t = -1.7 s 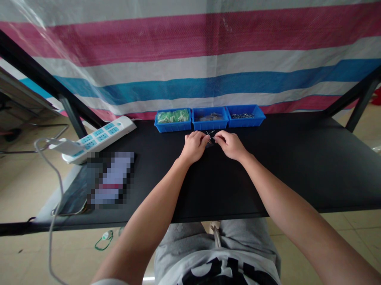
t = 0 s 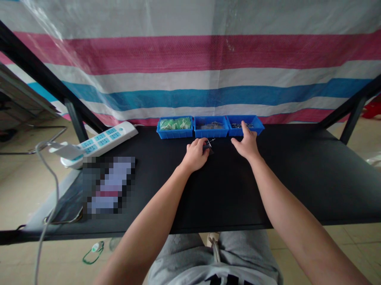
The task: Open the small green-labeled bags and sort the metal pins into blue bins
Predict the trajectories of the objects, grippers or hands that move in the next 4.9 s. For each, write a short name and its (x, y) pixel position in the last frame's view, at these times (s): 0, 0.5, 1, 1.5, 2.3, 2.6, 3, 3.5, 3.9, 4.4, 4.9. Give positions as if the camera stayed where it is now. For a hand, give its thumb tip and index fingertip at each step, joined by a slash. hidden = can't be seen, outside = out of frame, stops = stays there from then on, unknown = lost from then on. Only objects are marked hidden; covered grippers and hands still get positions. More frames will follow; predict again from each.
metal pin: hidden hidden hidden hidden (215, 149) (215, 145) (212, 146) (213, 145) (213, 145) (219, 138) (242, 119)
left hand: (207, 150)/(208, 140) (205, 149)/(207, 141) (202, 149)/(207, 145) (201, 150)/(206, 148) (200, 150)/(207, 148) (203, 147)/(206, 145) (210, 146)/(208, 152) (209, 145)/(210, 147) (209, 144)/(209, 149) (210, 145)/(210, 144) (208, 148)/(210, 148)
right hand: (233, 139)/(241, 121) (231, 138)/(231, 129) (211, 154)/(208, 149) (214, 152)/(212, 150) (219, 149)/(218, 150) (221, 145)/(219, 148) (215, 146)/(214, 148) (216, 144)/(216, 148) (217, 146)/(216, 145) (223, 141)/(222, 141) (238, 137)/(239, 122)

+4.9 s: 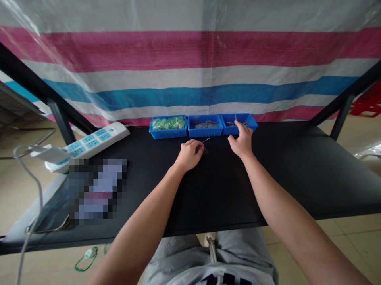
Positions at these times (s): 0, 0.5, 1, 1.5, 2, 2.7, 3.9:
small clear bag: (205, 151) (205, 151) (202, 150) (205, 149) (204, 147) (208, 143) hidden
left hand: (202, 147)/(204, 147) (202, 148)/(204, 148) (194, 146)/(196, 142) (204, 153)/(200, 149) (204, 151)/(204, 143) (203, 146)/(204, 142) unknown
right hand: (232, 135)/(233, 121) (229, 138)/(234, 121) (221, 141)/(217, 134) (211, 146)/(209, 145) (207, 148)/(207, 147) (211, 147)/(211, 141) (213, 142)/(212, 136)

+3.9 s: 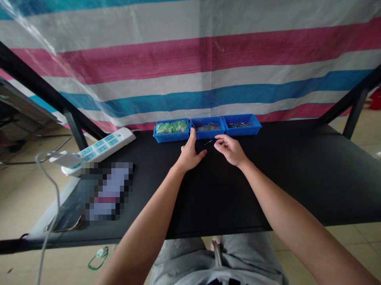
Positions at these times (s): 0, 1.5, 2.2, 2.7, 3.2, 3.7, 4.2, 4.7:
right hand: (214, 145)/(214, 139) (215, 149)/(214, 150) (212, 146)/(213, 149) (212, 147)/(212, 151) (214, 150)/(214, 150) (231, 137)/(234, 124) (224, 143)/(222, 139) (210, 159)/(211, 161)

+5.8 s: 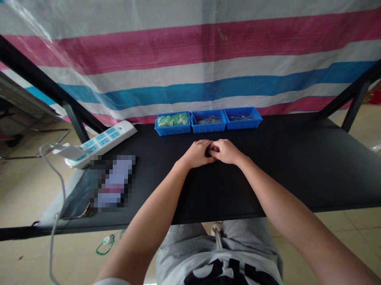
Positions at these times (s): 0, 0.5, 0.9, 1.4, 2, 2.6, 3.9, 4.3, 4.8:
blue plastic bin: (173, 124) (173, 124) (173, 124) (172, 125) (178, 145) (206, 146) (211, 138) stops
bunch of green bags: (173, 120) (173, 120) (173, 120) (172, 121) (178, 141) (206, 144) (212, 140) (212, 146) (213, 149)
left hand: (214, 158)/(214, 150) (214, 158)/(215, 149) (198, 140)/(196, 134) (186, 137)/(183, 126) (200, 137)/(192, 147) (185, 130)/(184, 129) (194, 142)/(188, 139) (192, 147)/(186, 143) (194, 148)/(186, 145)
right hand: (211, 152)/(211, 154) (210, 152)/(210, 153) (209, 151)/(207, 149) (210, 151)/(208, 150) (210, 145)/(209, 148) (221, 137)/(225, 142) (230, 140)/(234, 136) (228, 144)/(234, 140) (228, 145)/(233, 140)

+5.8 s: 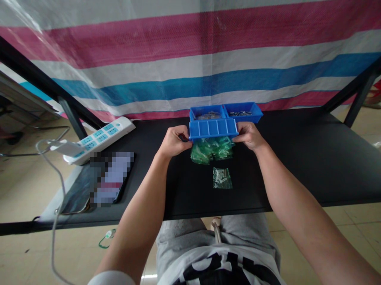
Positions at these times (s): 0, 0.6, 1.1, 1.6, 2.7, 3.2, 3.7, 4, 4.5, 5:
blue plastic bin: (213, 130) (216, 121) (214, 113) (171, 104) (166, 121) stops
bunch of green bags: (212, 150) (211, 148) (211, 148) (211, 148) (211, 148) (211, 148) (211, 148) (211, 148) (210, 152) (211, 162)
left hand: (192, 143)/(185, 142) (196, 133)/(189, 134) (200, 131)/(190, 113) (174, 122)/(169, 120) (186, 134)/(179, 121) (187, 135)/(177, 121) (195, 133)/(194, 121) (203, 136)/(198, 122) (208, 148)/(207, 137) (205, 142)/(201, 150)
right hand: (230, 140)/(240, 137) (233, 132)/(245, 129) (231, 125)/(236, 123) (240, 122)/(237, 119) (232, 128)/(237, 113) (233, 128)/(235, 115) (235, 127)/(237, 116) (231, 127)/(232, 119) (213, 146)/(210, 137) (215, 146)/(212, 143)

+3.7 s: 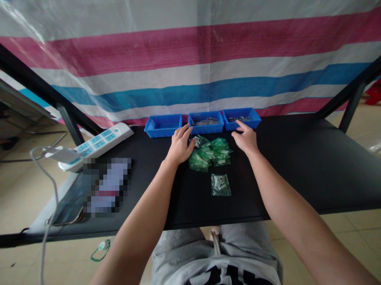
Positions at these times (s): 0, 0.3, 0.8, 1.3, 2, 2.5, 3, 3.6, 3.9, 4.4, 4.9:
blue plastic bin: (206, 123) (206, 123) (206, 123) (206, 123) (203, 124) (206, 126) stops
bunch of green bags: (210, 153) (210, 153) (208, 158) (209, 169) stops
bunch of clear bags: (207, 122) (207, 122) (207, 122) (207, 122) (205, 123) (206, 126) (206, 129) (206, 129) (207, 130) (210, 139) (210, 146)
left hand: (194, 139)/(192, 127) (201, 142)/(196, 128) (206, 154)/(206, 143) (203, 148)/(199, 156) (197, 140)/(196, 127) (189, 132)/(187, 129) unknown
right hand: (233, 133)/(235, 122) (229, 133)/(230, 125) (211, 152)/(208, 143) (214, 152)/(211, 149) (218, 136)/(218, 138) (221, 134)/(224, 126) (222, 130)/(223, 130) (222, 136)/(225, 133) (223, 139)/(228, 132) (228, 134)/(230, 130) (228, 135)/(231, 132)

